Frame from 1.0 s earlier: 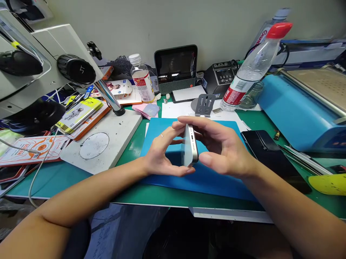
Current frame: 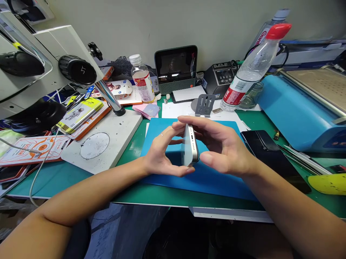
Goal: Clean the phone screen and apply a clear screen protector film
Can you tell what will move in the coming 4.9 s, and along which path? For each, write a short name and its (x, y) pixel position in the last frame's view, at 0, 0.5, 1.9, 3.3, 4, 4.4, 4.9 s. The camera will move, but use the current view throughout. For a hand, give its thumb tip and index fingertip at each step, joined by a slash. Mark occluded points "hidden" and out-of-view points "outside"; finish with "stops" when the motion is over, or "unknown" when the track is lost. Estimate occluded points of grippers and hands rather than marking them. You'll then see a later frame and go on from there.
silver-edged smartphone: (190, 145) (190, 145) (188, 144) (185, 144) (184, 143) (179, 138) (181, 150)
clear screen protector with black border: (198, 149) (196, 149) hidden (188, 147) (190, 146) (209, 153) (238, 147)
left hand: (193, 174)/(190, 124) (194, 174)/(188, 122) (194, 174)/(191, 128) (191, 169)/(188, 127) (191, 167)/(187, 125) (190, 161)/(179, 120) (184, 167)/(172, 134)
right hand: (197, 156)/(181, 118) (197, 157)/(181, 119) (199, 157)/(184, 113) (186, 163)/(181, 125) (190, 161)/(182, 124) (212, 148)/(211, 108) (244, 153)/(274, 138)

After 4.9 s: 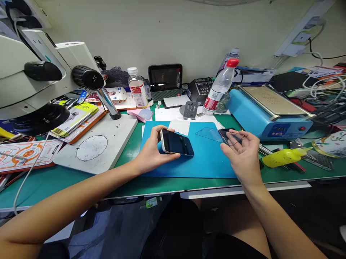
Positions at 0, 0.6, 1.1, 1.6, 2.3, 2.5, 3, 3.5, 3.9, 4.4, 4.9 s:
silver-edged smartphone: (177, 143) (175, 148) stops
clear screen protector with black border: (215, 136) (205, 143) (209, 146) stops
white cleaning wipe: (180, 127) (180, 127) (172, 123) (185, 153) (186, 144) (189, 154) (186, 151) (185, 145) (185, 144) (182, 145) (179, 149)
left hand: (180, 156)/(169, 131) (169, 160)/(163, 141) (171, 161)/(165, 142) (169, 163)/(164, 144) (169, 162)/(163, 143) (169, 162)/(163, 144) (168, 162)/(163, 143) (169, 162)/(164, 144) (168, 160)/(164, 142) (162, 154)/(164, 138) (151, 143)/(159, 135)
right hand: (220, 143)/(237, 130) (199, 149)/(199, 135) (173, 124)/(171, 127) (185, 173)/(179, 157) (174, 170)/(181, 145) (177, 179)/(183, 149) (170, 176)/(178, 149) (169, 171)/(179, 145) (168, 171)/(179, 145) (164, 172)/(175, 144) (160, 176)/(170, 146)

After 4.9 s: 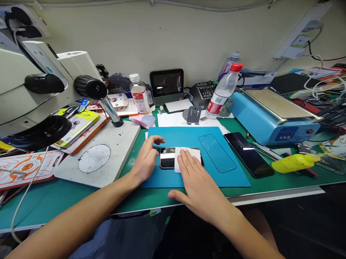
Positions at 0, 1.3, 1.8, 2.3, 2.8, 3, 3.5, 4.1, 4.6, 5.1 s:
white cleaning wipe: (187, 158) (171, 163) (169, 158) (179, 156) (194, 154) (177, 151) (193, 159) (173, 179) (194, 186) (193, 183)
left hand: (155, 152)/(163, 143) (157, 149)/(162, 137) (157, 147)/(162, 138) (158, 146)/(162, 137) (156, 143)/(161, 136) (157, 143)/(162, 137) (156, 143)/(162, 136) (156, 142)/(162, 137) (160, 144)/(166, 141) (161, 144)/(168, 143)
right hand: (166, 188)/(175, 153) (148, 196)/(159, 160) (147, 191)/(159, 156) (155, 185)/(169, 153) (175, 177)/(185, 151) (151, 177)/(169, 147) (175, 184)/(182, 155) (177, 183)/(170, 182) (196, 196)/(190, 183) (205, 194)/(198, 192)

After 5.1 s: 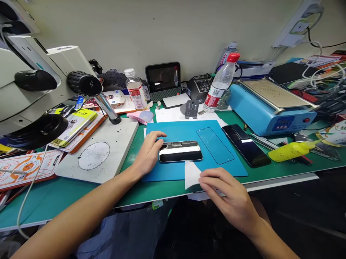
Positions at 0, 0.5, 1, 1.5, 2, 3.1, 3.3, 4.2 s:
white cleaning wipe: (193, 175) (183, 150) (164, 149) (189, 149) (168, 155) (173, 158) (176, 148) (195, 149)
left hand: (160, 139)/(167, 138) (158, 137)/(166, 136) (152, 134)/(160, 132) (154, 134)/(162, 133) (153, 134)/(161, 133) (147, 132)/(158, 130) (148, 132)/(158, 130) (155, 136)/(162, 133)
right hand: (204, 185)/(198, 183) (186, 141)/(184, 137) (144, 179)/(156, 144) (172, 172)/(181, 144) (150, 189)/(159, 151) (159, 186)/(166, 152) (156, 174)/(167, 143) (175, 168)/(190, 142)

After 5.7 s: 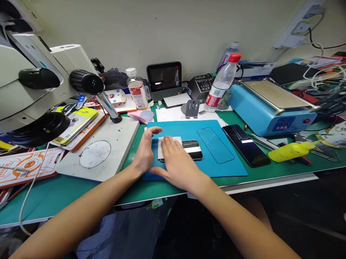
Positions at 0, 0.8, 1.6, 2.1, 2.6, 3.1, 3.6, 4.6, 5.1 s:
white cleaning wipe: (169, 147) (170, 153) (186, 160) (171, 159) (200, 161) (198, 161) (194, 159) (187, 154) (164, 154)
left hand: (146, 131)/(161, 130) (155, 134)/(164, 135) (156, 136)/(164, 135) (156, 137)/(165, 136) (156, 137)/(165, 136) (157, 137)/(166, 136) (156, 136)/(164, 135) (157, 136)/(165, 136) (153, 133)/(161, 133)
right hand: (148, 170)/(161, 140) (159, 179)/(164, 149) (177, 189)/(178, 156) (163, 191)/(162, 156) (195, 187)/(191, 156) (190, 190)/(188, 156) (146, 189)/(152, 152) (169, 182)/(179, 149) (148, 189)/(158, 153)

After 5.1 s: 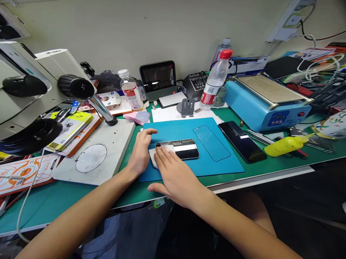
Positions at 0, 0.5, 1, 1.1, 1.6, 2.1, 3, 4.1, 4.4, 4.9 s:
white cleaning wipe: (160, 155) (183, 147) (160, 157) (165, 160) (165, 158) (168, 162) (161, 154) (192, 162) (191, 156) (188, 149)
left hand: (147, 135)/(156, 133) (148, 134)/(158, 134) (148, 134)/(157, 133) (148, 135)/(157, 133) (149, 134)/(161, 132) (149, 134)/(161, 131) (141, 134)/(155, 125) (148, 136)/(162, 132) stops
right hand: (144, 191)/(153, 154) (169, 167)/(178, 141) (147, 194)/(154, 154) (153, 195)/(158, 156) (148, 185)/(158, 151) (153, 190)/(160, 156) (146, 178)/(154, 150) (182, 185)/(183, 154) (178, 180)/(183, 150) (170, 171)/(181, 143)

